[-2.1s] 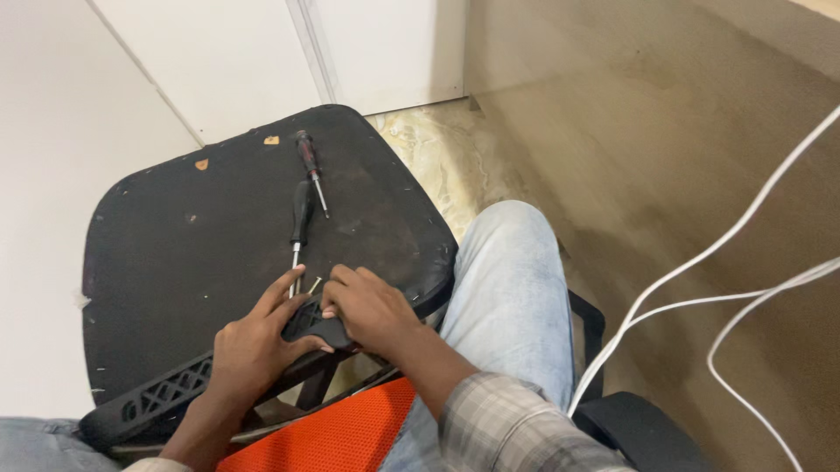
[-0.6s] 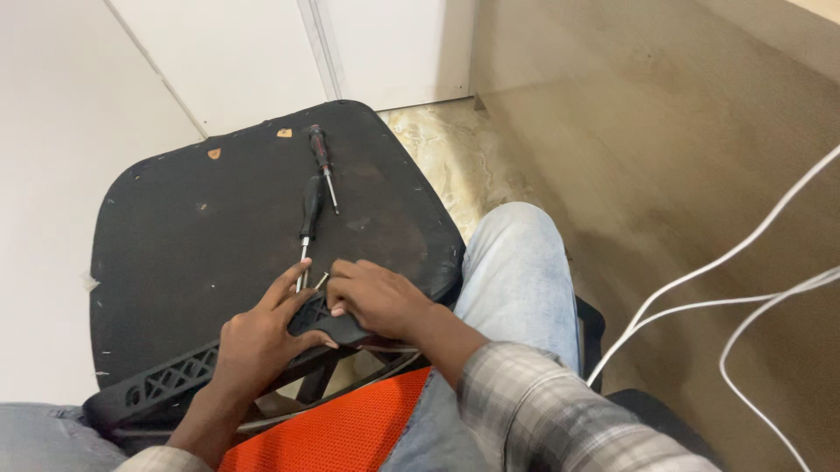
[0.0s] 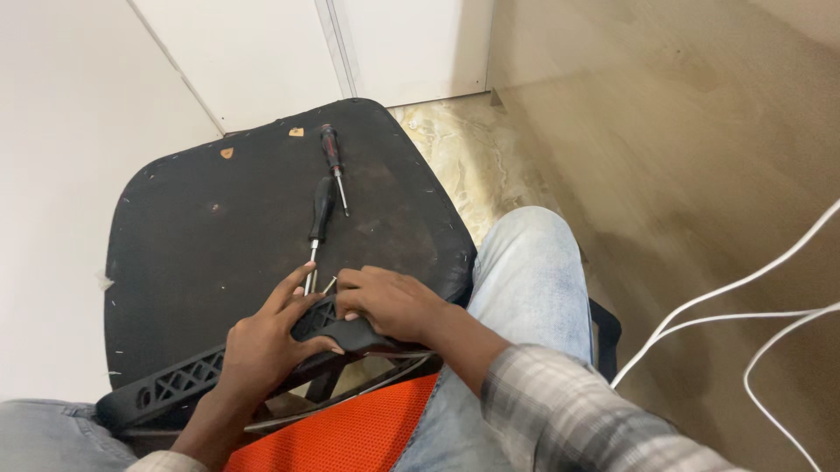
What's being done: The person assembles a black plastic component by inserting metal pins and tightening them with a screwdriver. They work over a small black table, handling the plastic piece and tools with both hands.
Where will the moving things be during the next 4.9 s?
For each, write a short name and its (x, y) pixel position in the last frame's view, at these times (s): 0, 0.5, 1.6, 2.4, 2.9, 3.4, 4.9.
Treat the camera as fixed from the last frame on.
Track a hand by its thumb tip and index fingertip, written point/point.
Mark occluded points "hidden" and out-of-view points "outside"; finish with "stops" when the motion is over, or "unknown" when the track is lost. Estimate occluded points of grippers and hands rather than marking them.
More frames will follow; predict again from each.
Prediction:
black-handled screwdriver: (319, 223) (319, 223) (319, 223) (319, 223) (319, 223) (308, 229) (390, 234)
black plastic lattice armrest: (213, 367) (213, 365) (213, 371) (209, 378) (278, 363) (278, 363) (229, 367)
left hand: (341, 354)/(319, 297) (333, 346)/(314, 294) (349, 344)/(324, 291) (326, 310)/(319, 289) (294, 287)/(281, 285) (289, 294)/(281, 299) (356, 361)/(343, 283)
right hand: (345, 318)/(344, 315) (340, 332)/(371, 295) (338, 307)/(359, 281) (346, 303)/(363, 289) (355, 238)/(369, 235) (312, 236)/(322, 225) (363, 234)/(373, 234)

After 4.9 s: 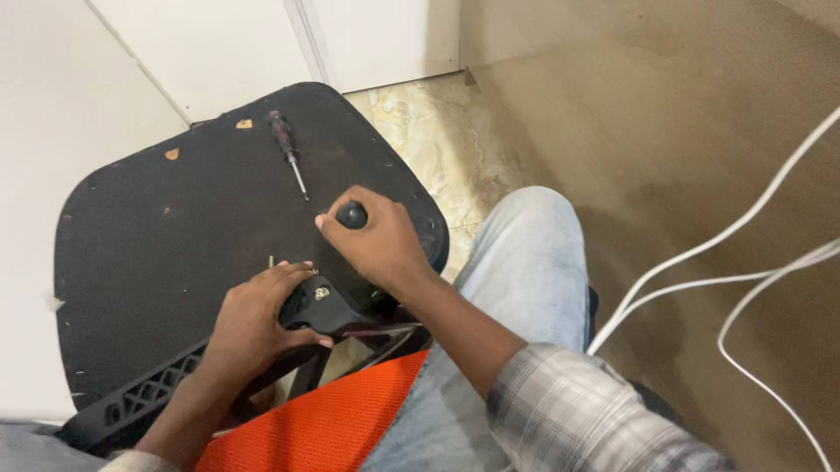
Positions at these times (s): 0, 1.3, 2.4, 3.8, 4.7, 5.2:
black-handled screwdriver: (350, 216) (390, 298) (400, 315) (385, 323) (388, 356) (382, 292)
black plastic lattice armrest: (194, 364) (195, 338) (198, 346) (210, 343) (178, 341) (160, 356)
black chair seat: (239, 233) (227, 230) (230, 227) (216, 243) (211, 242) (205, 244)
left hand: (329, 351)/(312, 272) (313, 307)/(290, 245) (316, 311)/(290, 247) (326, 310)/(360, 312) (333, 326)/(323, 364) (296, 328)/(283, 365)
right hand: (325, 219)/(337, 218) (360, 304)/(383, 269) (360, 251)/(368, 287) (375, 249)/(396, 267) (366, 293)/(379, 315) (378, 269)/(403, 276)

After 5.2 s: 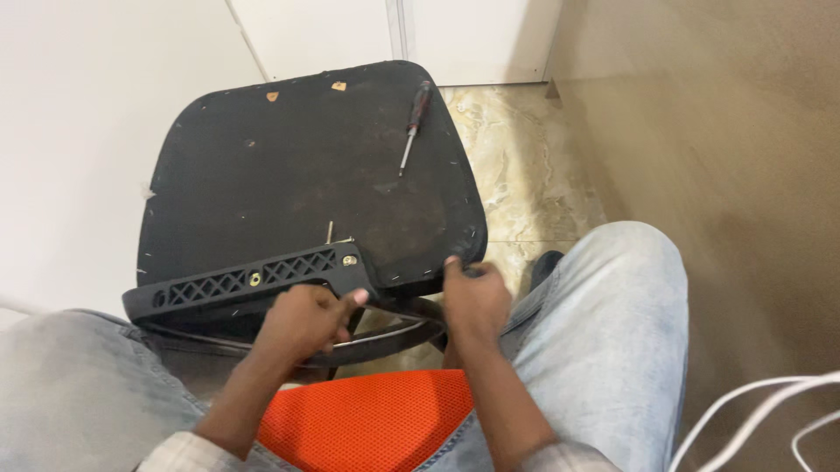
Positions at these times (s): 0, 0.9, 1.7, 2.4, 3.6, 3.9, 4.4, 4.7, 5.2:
black-handled screwdriver: (470, 271) (446, 211) (356, 205) (480, 192) stops
dark red-handled screwdriver: (415, 121) (415, 121) (321, 252) (372, 226) (474, 169) (475, 175) (499, 194) (466, 186) (433, 186)
black plastic lattice armrest: (255, 282) (254, 286) (297, 290) (297, 290) (302, 290) (305, 287) stops
black chair seat: (312, 190) (328, 182) (338, 177) stops
left hand: (365, 288)/(344, 320) (352, 313)/(339, 245) (307, 258)/(302, 251) (313, 230)/(325, 222) (387, 265)/(383, 252) (381, 264)/(381, 246) (378, 260)/(375, 246) (380, 261)/(379, 240) (380, 262)/(375, 246)
right hand: (452, 252)/(472, 264) (384, 212)/(385, 203) (317, 221)/(300, 184) (364, 256)/(323, 218) (378, 205)/(364, 158) (375, 218)/(347, 169) (369, 234)/(339, 186) (379, 217)/(345, 180) (338, 215)/(348, 181)

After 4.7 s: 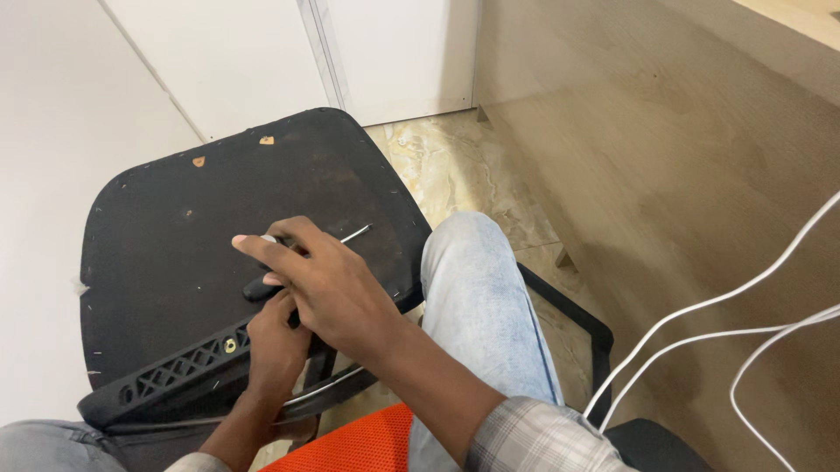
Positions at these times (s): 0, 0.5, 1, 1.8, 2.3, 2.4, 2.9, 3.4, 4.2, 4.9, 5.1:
dark red-handled screwdriver: (273, 245) (253, 250) (243, 267) (246, 247) (240, 245) (239, 244) (232, 242) (238, 266) (239, 270) (245, 249) hidden
black plastic lattice armrest: (230, 347) (232, 348) (233, 345) (291, 327) stops
left hand: (312, 309)/(309, 289) (314, 310)/(307, 295) (313, 305)/(302, 296) (273, 275)/(276, 263) (288, 282)/(272, 267) (278, 288)/(264, 274) (266, 276)/(256, 257) (272, 285)/(260, 265) (277, 271)/(269, 251) (293, 264)/(279, 237) (290, 276)/(282, 238)
right hand: (285, 270)/(240, 242) (245, 275)/(253, 240) (242, 296)/(254, 261) (262, 283)/(229, 249) (264, 290)/(259, 276) (261, 291)/(258, 274) (255, 293)/(237, 276) (256, 294)/(263, 265) (262, 274)/(244, 251) (257, 271)/(245, 230) (277, 262)/(271, 246)

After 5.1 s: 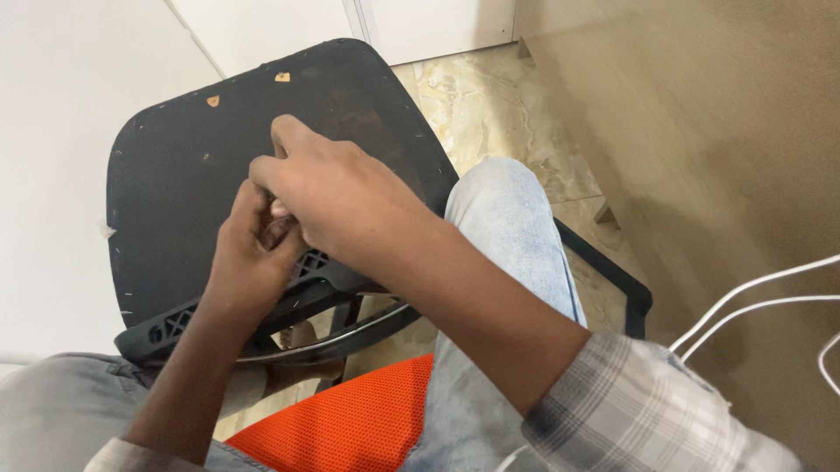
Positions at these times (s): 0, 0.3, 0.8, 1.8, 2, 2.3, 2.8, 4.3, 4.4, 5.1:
dark red-handled screwdriver: hidden hidden hidden (273, 214) (293, 186) (282, 208) (286, 182) (279, 203) (277, 200) (265, 180)
left hand: (311, 225)/(301, 185) (305, 221)/(298, 198) (295, 219)/(287, 197) (314, 228)/(290, 184) (302, 219)/(288, 200) (307, 229)/(292, 209) (300, 225)/(288, 199) (301, 232)/(292, 209) (303, 237)/(291, 213) (299, 232)/(273, 203)
right hand: (295, 210)/(288, 192) (303, 223)/(264, 195) (284, 224)/(274, 215) (300, 225)/(285, 198) (291, 225)/(268, 193) (282, 226)/(277, 199) (310, 225)/(263, 182) (304, 235)/(244, 211) (307, 230)/(257, 203) (269, 219)/(236, 185)

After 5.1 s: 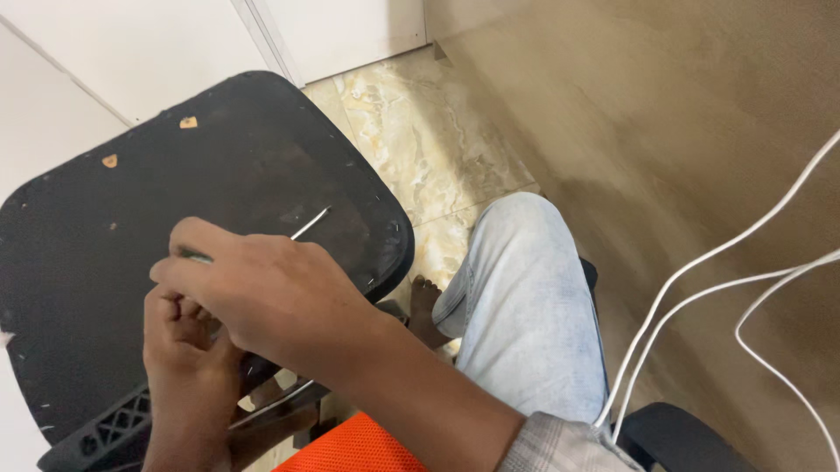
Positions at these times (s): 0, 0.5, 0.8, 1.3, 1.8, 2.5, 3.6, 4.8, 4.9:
dark red-handled screwdriver: (197, 260) (191, 301) (200, 307) (210, 284) (207, 305) (218, 276) (202, 275) (218, 282) (216, 279)
left hand: (246, 303)/(211, 277) (246, 312)/(204, 288) (248, 308)/(218, 282) (247, 301)/(220, 281) (246, 311)/(227, 293) (251, 301)/(219, 279) (246, 299)/(209, 267) (227, 287)/(186, 261) (226, 290)/(186, 265)
right hand: (206, 308)/(160, 279) (198, 328)/(182, 296) (214, 334)/(215, 302) (211, 320)/(167, 306) (220, 336)/(219, 304) (225, 324)/(197, 307) (223, 337)/(181, 322) (227, 351)/(213, 332) (232, 339)/(205, 309)

